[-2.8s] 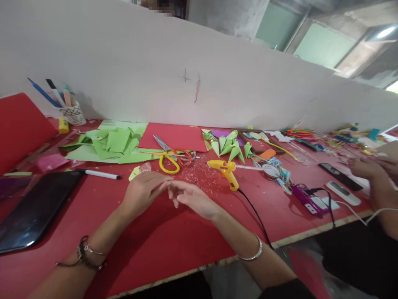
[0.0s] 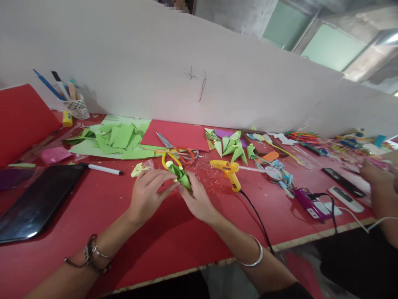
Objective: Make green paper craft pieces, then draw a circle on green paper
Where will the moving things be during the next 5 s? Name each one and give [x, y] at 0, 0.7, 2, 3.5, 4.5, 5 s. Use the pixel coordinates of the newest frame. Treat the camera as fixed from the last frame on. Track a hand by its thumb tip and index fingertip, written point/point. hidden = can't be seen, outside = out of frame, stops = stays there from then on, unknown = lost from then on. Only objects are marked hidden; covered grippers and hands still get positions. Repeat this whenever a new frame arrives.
left hand: [177, 184]/[176, 180] [175, 183]/[177, 179] [173, 182]/[178, 177] [174, 186]/[178, 185] [171, 185]/[181, 178] [172, 189]/[182, 173]

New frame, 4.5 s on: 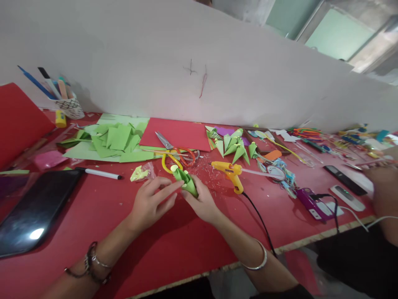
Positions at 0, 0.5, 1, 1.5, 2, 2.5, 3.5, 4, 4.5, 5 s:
green paper cone with yellow dots: [187, 182] [188, 180] [178, 189] [179, 192] [177, 191] [177, 191] [177, 192] [175, 189] [176, 188] [178, 195]
left hand: [173, 191]/[183, 184] [173, 195]/[183, 180] [182, 197]/[173, 167] [166, 181]/[172, 181] [165, 182]/[169, 182] [164, 181]/[168, 180] [163, 180]/[168, 180] [164, 180]/[166, 184] [164, 179]/[167, 179] [162, 179]/[170, 178]
right hand: [183, 191]/[181, 178] [183, 190]/[186, 176] [181, 200]/[179, 191] [181, 199]/[178, 190] [182, 198]/[178, 190] [179, 200]/[177, 195] [174, 205]/[170, 194] [178, 193]/[173, 192] [176, 198]/[174, 196] [181, 194]/[171, 209]

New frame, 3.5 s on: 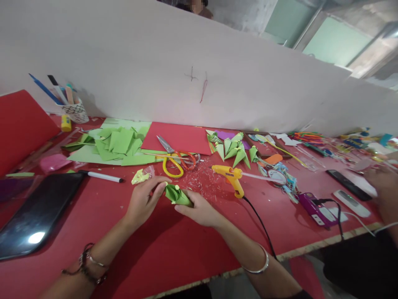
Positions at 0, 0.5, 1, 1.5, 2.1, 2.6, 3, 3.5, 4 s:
green paper cone with yellow dots: [178, 195] [176, 192] [177, 191] [178, 198] [185, 197] [321, 260] [376, 234] [258, 156] hidden
left hand: [164, 183]/[169, 184] [165, 183]/[167, 187] [165, 183]/[168, 183] [163, 182]/[171, 182] [149, 186]/[163, 178] [161, 188]/[171, 191] [168, 191]/[172, 197] [173, 192]/[174, 199] [181, 199]/[176, 207]
right hand: [175, 208]/[171, 198] [179, 197]/[173, 196] [177, 201]/[174, 200] [182, 197]/[171, 212] [181, 217]/[180, 215] [320, 289]/[283, 298] [379, 255]/[340, 259] [251, 165]/[256, 168] [238, 148]/[234, 149]

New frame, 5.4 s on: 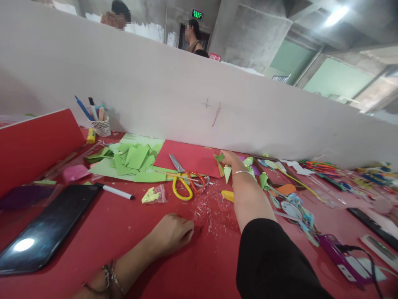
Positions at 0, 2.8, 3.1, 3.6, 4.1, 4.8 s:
scissors with yellow and red handles: [182, 173] [182, 173] [182, 173] [183, 172] [179, 172] [170, 170]
thin wooden stick: hidden hidden hidden [169, 166] [170, 161] [174, 148]
left hand: [189, 230]/[186, 236] [163, 203]/[166, 191] [161, 201]/[161, 195] [164, 201]/[160, 192] [167, 196]/[163, 187] [153, 182]/[149, 192]
right hand: [220, 158]/[220, 155] [173, 193]/[165, 190] [177, 172]/[178, 168] [179, 168]/[181, 165] unknown

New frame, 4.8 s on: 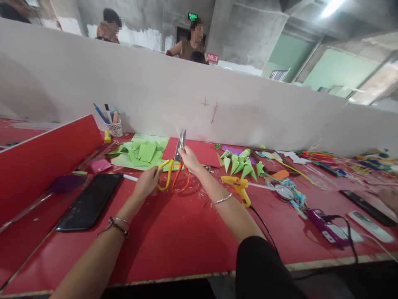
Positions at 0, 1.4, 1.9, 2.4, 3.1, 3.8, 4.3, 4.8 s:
scissors with yellow and red handles: [176, 160] [144, 172] [151, 183] [150, 184] stops
thin wooden stick: [180, 139] [165, 181] stops
red paper sheet: [197, 152] [197, 152] [197, 152] [197, 152] [193, 148] [193, 139] [194, 144] hidden
large green paper sheet: hidden [182, 166] [182, 166] [182, 166] [179, 160] [185, 141] [183, 145] hidden
yellow paper sheet: hidden hidden [179, 166] [179, 166] [177, 161] [186, 136] [185, 140] hidden
left hand: [163, 170]/[160, 178] [123, 174]/[117, 183] [135, 184]/[131, 194] [139, 185]/[136, 186] [162, 168]/[165, 155] [159, 168]/[156, 162] [164, 166]/[157, 156] [158, 164]/[149, 154]
right hand: [179, 149]/[180, 154] [174, 174]/[170, 172] [183, 165]/[182, 158] [190, 166]/[188, 157] [188, 164]/[188, 159] [197, 152]/[198, 149] [194, 155]/[196, 152] unknown

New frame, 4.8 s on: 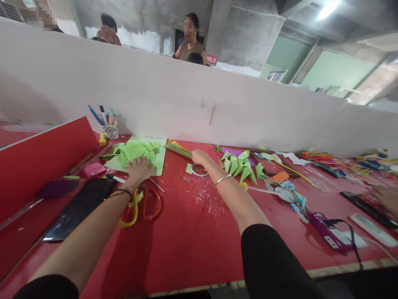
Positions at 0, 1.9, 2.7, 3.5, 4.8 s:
red paper sheet: hidden [186, 151] [190, 152] [194, 152] hidden
large green paper sheet: hidden [181, 170] [181, 170] [174, 158] [179, 140]
left hand: [154, 167]/[145, 157] [169, 171]/[165, 163] [167, 172]/[169, 160] [166, 171]/[164, 162] [174, 173]/[165, 158]

